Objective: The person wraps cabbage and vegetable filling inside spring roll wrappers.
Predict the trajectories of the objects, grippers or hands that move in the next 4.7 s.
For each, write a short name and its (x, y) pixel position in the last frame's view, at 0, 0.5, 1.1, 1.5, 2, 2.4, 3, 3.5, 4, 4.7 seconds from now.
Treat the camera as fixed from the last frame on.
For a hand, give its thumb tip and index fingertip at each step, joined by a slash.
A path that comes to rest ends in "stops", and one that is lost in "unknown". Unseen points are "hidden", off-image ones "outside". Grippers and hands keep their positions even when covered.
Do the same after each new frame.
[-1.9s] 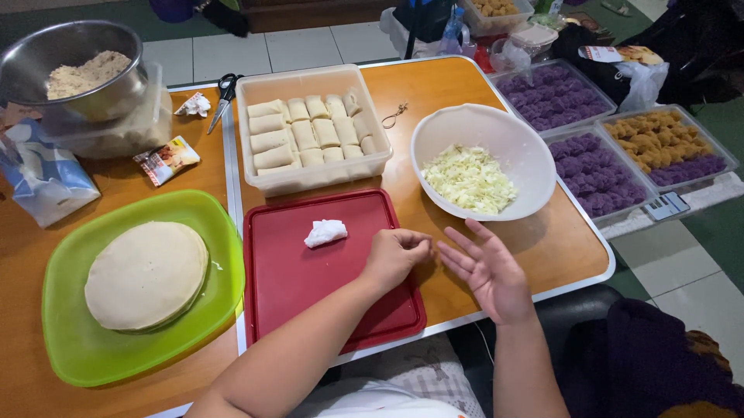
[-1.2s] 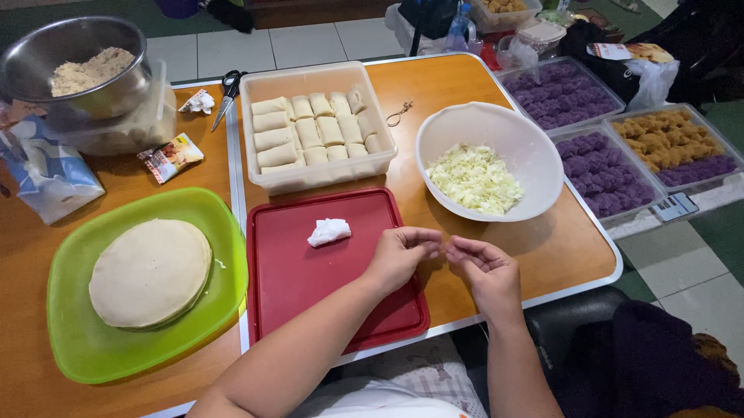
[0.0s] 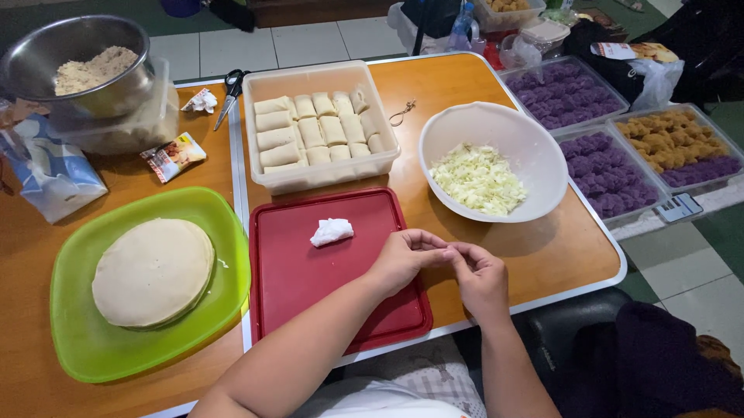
left hand: (445, 251)/(443, 247) (443, 248)/(444, 248) (440, 251)/(443, 253) (444, 249)/(450, 245) (439, 247)/(441, 244) (435, 244)/(439, 241) (439, 250)/(439, 242) (442, 250)/(445, 239) (439, 244)/(445, 237) (423, 227)/(426, 214)
right hand: (451, 251)/(448, 247) (459, 252)/(460, 247) (462, 260)/(462, 258) (452, 250)/(451, 247) (451, 250)/(446, 244) (448, 251)/(442, 245) (439, 255)/(441, 233) (458, 251)/(459, 237) (451, 248)/(450, 235) (429, 228)/(424, 213)

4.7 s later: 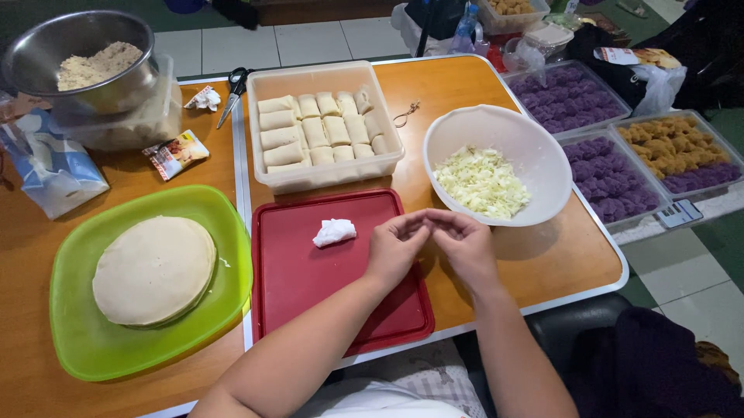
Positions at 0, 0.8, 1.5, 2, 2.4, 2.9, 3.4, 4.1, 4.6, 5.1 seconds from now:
crumpled white tissue: (334, 232) (334, 232) (334, 232) (334, 232) (334, 232) (334, 232) (334, 232) (307, 250) (294, 258) (302, 269)
left hand: (426, 226)/(430, 214) (429, 234)/(435, 220) (436, 254)/(429, 247) (430, 240)/(435, 233) (427, 236)/(419, 234) (399, 209)/(420, 204) (405, 208)/(414, 196) (311, 183)/(359, 181) (283, 337)/(285, 316) (286, 333)/(286, 315)
right hand: (433, 228)/(428, 212) (446, 228)/(442, 204) (461, 232)/(445, 210) (444, 230)/(443, 217) (442, 234)/(441, 218) (413, 243)/(399, 211) (429, 224)/(425, 203) (367, 249)/(362, 206) (319, 253)/(305, 244) (325, 281)/(318, 274)

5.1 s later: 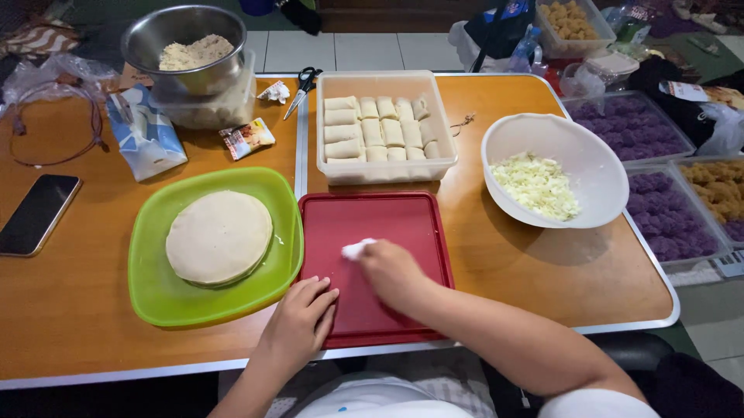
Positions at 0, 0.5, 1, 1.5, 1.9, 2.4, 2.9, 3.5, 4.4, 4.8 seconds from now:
crumpled white tissue: (358, 250) (358, 256) (365, 200) (329, 209) (353, 256) (353, 278) (350, 203) (353, 195) (338, 199) (408, 200)
left hand: (333, 309)/(334, 292) (337, 309)/(341, 294) (338, 316)/(342, 301) (338, 316)/(343, 303) (339, 316)/(343, 301) (341, 315)/(345, 300) (338, 316)/(345, 302) (338, 313)/(343, 300) (337, 311)/(341, 301) (296, 307)/(294, 291)
right hand: (369, 269)/(362, 262) (366, 276)/(351, 264) (374, 207)/(356, 201) (339, 226)/(325, 227) (359, 249)/(350, 246) (372, 287)/(358, 278) (360, 212)/(356, 205) (357, 204)/(358, 200) (350, 199)/(342, 194) (415, 208)/(413, 200)

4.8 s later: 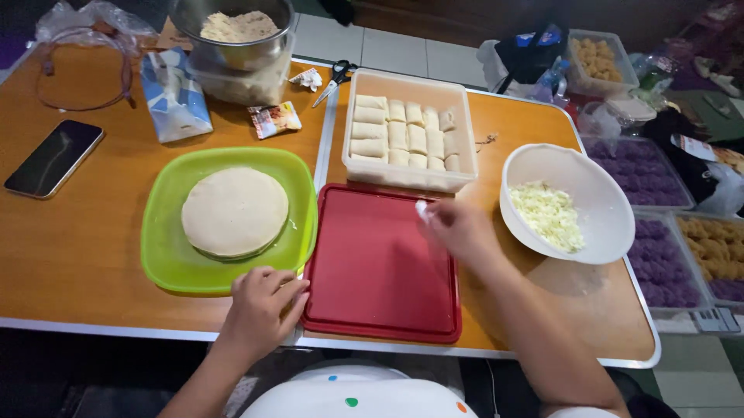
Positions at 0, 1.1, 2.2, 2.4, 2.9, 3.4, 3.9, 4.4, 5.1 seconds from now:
crumpled white tissue: (424, 211) (382, 186) (316, 299) (330, 311) (392, 322) (438, 272) (437, 208) (415, 196) (460, 274)
left hand: (304, 297)/(304, 282) (310, 311)/(319, 290) (322, 332)/(302, 272) (321, 332)/(305, 274) (324, 333)/(315, 281) (321, 334)/(313, 283) (320, 335)/(311, 304) stops
right hand: (429, 220)/(429, 212) (389, 198)/(380, 190) (331, 312)/(321, 303) (345, 317)/(337, 311) (415, 318)/(392, 318) (461, 278)/(440, 269) (440, 219)/(440, 212) (424, 202)/(421, 200) (462, 289)/(467, 286)

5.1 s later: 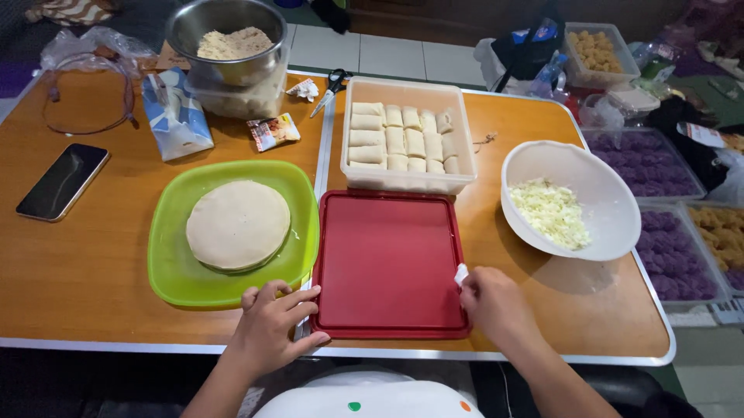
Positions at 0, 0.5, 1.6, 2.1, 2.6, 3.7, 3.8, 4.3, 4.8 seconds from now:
crumpled white tissue: (462, 275) (400, 275) (109, 263) (103, 268) stops
left hand: (324, 340)/(313, 313) (335, 334)/(331, 285) (131, 251)/(119, 245) (264, 245)/(256, 218) (275, 227)/(262, 210) (259, 209)/(254, 206) (254, 208)/(250, 207) (234, 205)/(238, 209) (212, 205)/(218, 208)
right hand: (465, 290)/(470, 286) (413, 293)/(419, 285) (372, 257)/(376, 254) (282, 207)/(291, 204) (276, 203)/(287, 204) (285, 196)/(273, 181) (283, 197)/(273, 183) (257, 190)/(250, 173) (231, 184)/(224, 186)

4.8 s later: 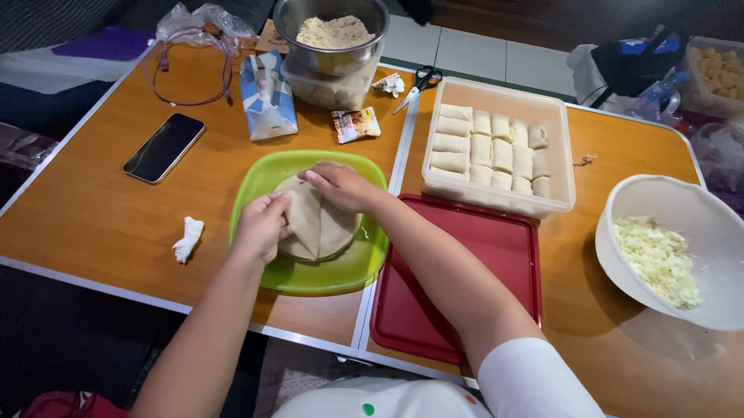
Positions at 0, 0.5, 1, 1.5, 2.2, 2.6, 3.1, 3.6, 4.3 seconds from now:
round spring roll wrapper: (302, 217) (291, 217) (268, 209) (244, 205) (196, 170) (336, 242) (448, 239) (484, 284) (489, 316)
left hand: (286, 193)/(291, 196) (268, 187)/(276, 189) (231, 180)/(241, 180) (198, 166)/(208, 170) (196, 147)/(183, 141) (310, 224)/(310, 213) (408, 229)/(414, 218) (430, 276)/(442, 250) (469, 322)/(460, 307)
right hand: (308, 176)/(300, 176) (299, 169)/(292, 170) (310, 156)/(304, 159) (310, 163)/(309, 166) (306, 165)/(299, 160) (354, 205)/(312, 197) (466, 254)/(465, 227) (514, 270)/(512, 227) (507, 304)/(488, 262)

